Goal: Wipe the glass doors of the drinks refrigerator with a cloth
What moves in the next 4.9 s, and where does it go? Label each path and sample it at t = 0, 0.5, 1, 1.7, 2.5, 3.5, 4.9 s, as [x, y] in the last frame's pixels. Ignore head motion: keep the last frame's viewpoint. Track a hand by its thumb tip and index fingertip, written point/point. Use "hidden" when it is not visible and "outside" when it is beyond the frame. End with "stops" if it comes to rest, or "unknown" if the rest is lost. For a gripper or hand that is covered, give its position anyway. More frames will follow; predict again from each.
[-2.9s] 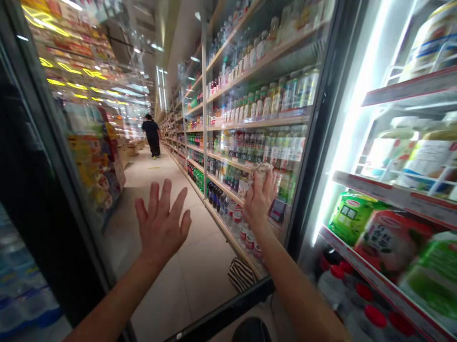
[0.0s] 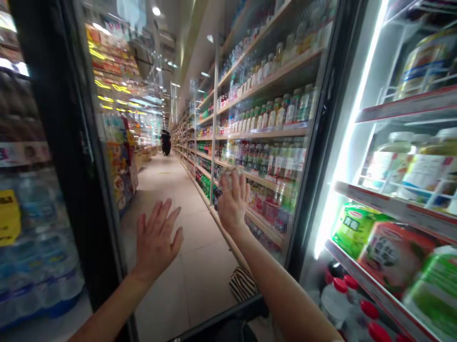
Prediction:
crumpled off-white cloth: [232, 181] [234, 178] [232, 188] [279, 194] [220, 147] [294, 146] [246, 120]
left hand: [181, 228]/[182, 207] [158, 222]/[160, 199] [175, 223]/[168, 199] [174, 226]/[173, 204] [162, 183]/[157, 157] [162, 185]/[160, 162] [161, 154]/[154, 126]
right hand: [225, 195]/[222, 179] [217, 192]/[216, 175] [239, 201]/[232, 187] [268, 201]/[272, 187] [226, 164]/[215, 148] [287, 151]/[293, 138] [230, 137]/[224, 118]

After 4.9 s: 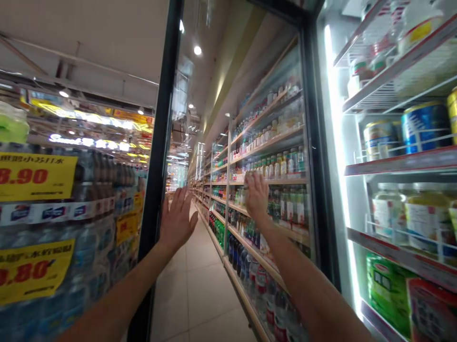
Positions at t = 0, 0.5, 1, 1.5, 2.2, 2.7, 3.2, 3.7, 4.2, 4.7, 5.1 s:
crumpled off-white cloth: [253, 180] [196, 187] [200, 210] [226, 217] [182, 269] [235, 226] [254, 240] [293, 241] [275, 253] [242, 265] [226, 268]
left hand: [196, 209]/[194, 191] [180, 217]/[180, 195] [182, 225]/[184, 204] [184, 271]/[191, 249] [151, 292]/[161, 265] [192, 272]/[200, 248] [212, 278]/[217, 252] [225, 282]/[230, 256] [228, 293]/[232, 266] [203, 305]/[208, 276] [185, 311]/[190, 279]
right hand: [243, 192]/[238, 179] [203, 201]/[191, 190] [206, 218]/[192, 211] [224, 242]/[216, 229] [191, 280]/[175, 273] [232, 247]/[222, 234] [252, 253]/[244, 239] [281, 249]/[284, 233] [271, 266]/[269, 248] [245, 280]/[235, 264] [225, 286]/[215, 269]

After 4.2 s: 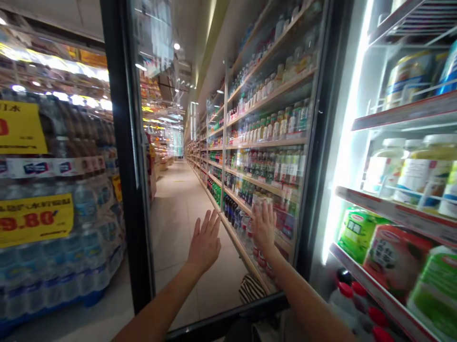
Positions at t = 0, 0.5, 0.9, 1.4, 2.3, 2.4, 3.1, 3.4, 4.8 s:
crumpled off-white cloth: [263, 208] [231, 217] [215, 219] [201, 211] [235, 226] [238, 226] [260, 220] [277, 214] [295, 170]
left hand: [217, 237]/[221, 218] [194, 246]/[198, 225] [178, 249]/[181, 227] [166, 253]/[170, 230] [197, 250]/[203, 228] [205, 247]/[211, 226] [231, 242]/[236, 223] [239, 238]/[244, 220] [211, 191]/[214, 174]
right hand: [258, 218]/[257, 204] [233, 228]/[224, 216] [215, 232]/[205, 219] [200, 230]/[190, 218] [235, 234]/[227, 223] [236, 235]/[228, 223] [258, 228]/[253, 214] [273, 224]/[270, 210] [284, 176]/[289, 162]

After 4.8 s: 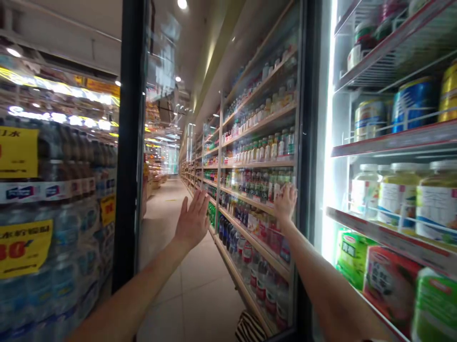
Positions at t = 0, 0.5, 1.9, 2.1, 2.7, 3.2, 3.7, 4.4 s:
crumpled off-white cloth: [287, 192] [240, 186] [229, 195] [218, 205] [211, 221] [236, 211] [195, 208] [148, 251]
left hand: [207, 215]/[210, 197] [195, 214]/[198, 196] [162, 234]/[164, 212] [163, 236]/[166, 214] [169, 251]/[174, 228] [170, 261]/[176, 237] [156, 283]/[166, 255] [121, 282]/[126, 252]
right hand: [277, 198]/[282, 185] [243, 198]/[235, 185] [226, 209]/[219, 196] [217, 217]/[207, 205] [217, 229]/[204, 220] [231, 226]/[224, 212] [196, 226]/[186, 214] [154, 263]/[140, 257]

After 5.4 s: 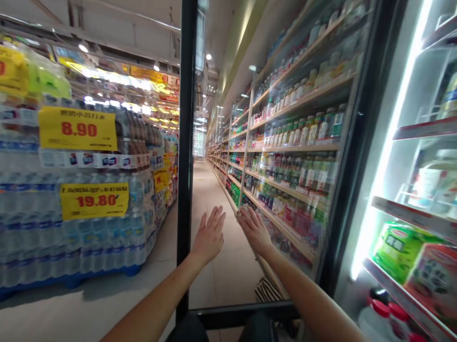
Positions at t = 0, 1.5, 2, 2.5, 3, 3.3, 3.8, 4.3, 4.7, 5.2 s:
crumpled off-white cloth: [244, 214] [276, 225] [276, 232] [290, 219] [285, 205] [298, 206] [309, 195] [271, 198] [269, 190] [256, 191]
left hand: [220, 233]/[225, 214] [232, 249]/[237, 229] [231, 253]/[237, 234] [222, 247]/[226, 228] [219, 245]/[223, 226] [219, 245]/[224, 227] [219, 245]/[224, 226] [222, 235]/[227, 218] [238, 222]/[245, 206] [251, 201]/[256, 192]
right hand: [247, 223]/[236, 213] [277, 236]/[272, 220] [277, 242]/[271, 227] [279, 228]/[281, 212] [277, 215]/[279, 200] [289, 211]/[292, 196] [294, 202]/[298, 188] [276, 208]/[268, 196] [267, 198]/[271, 183] [282, 193]/[288, 179]

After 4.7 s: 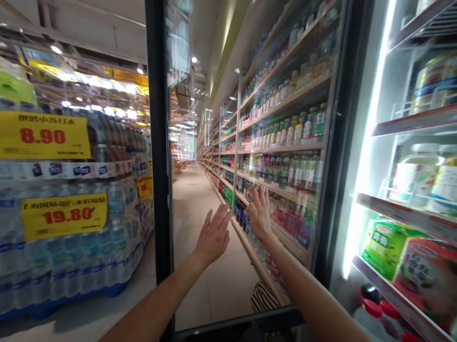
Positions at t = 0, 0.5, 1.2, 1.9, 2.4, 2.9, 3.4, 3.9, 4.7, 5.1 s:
crumpled off-white cloth: [256, 194] [243, 195] [201, 172] [209, 191] [231, 182] [261, 206] [285, 182] [306, 199] [261, 208] [239, 225]
left hand: [225, 230]/[232, 212] [238, 206]/[243, 197] [207, 198]/[215, 183] [206, 211]/[217, 201] [230, 199]/[240, 189] [257, 216]/[266, 210] [283, 199]/[291, 191] [304, 215]/[311, 208] [258, 225]/[267, 217] [235, 236]/[245, 229]
right hand: [256, 202]/[258, 186] [270, 196]/[276, 181] [267, 201]/[273, 186] [268, 201]/[273, 187] [269, 201]/[273, 187] [282, 203]/[289, 188] [303, 210]/[309, 195] [319, 215]/[326, 201] [296, 215]/[303, 199] [277, 210]/[281, 194]

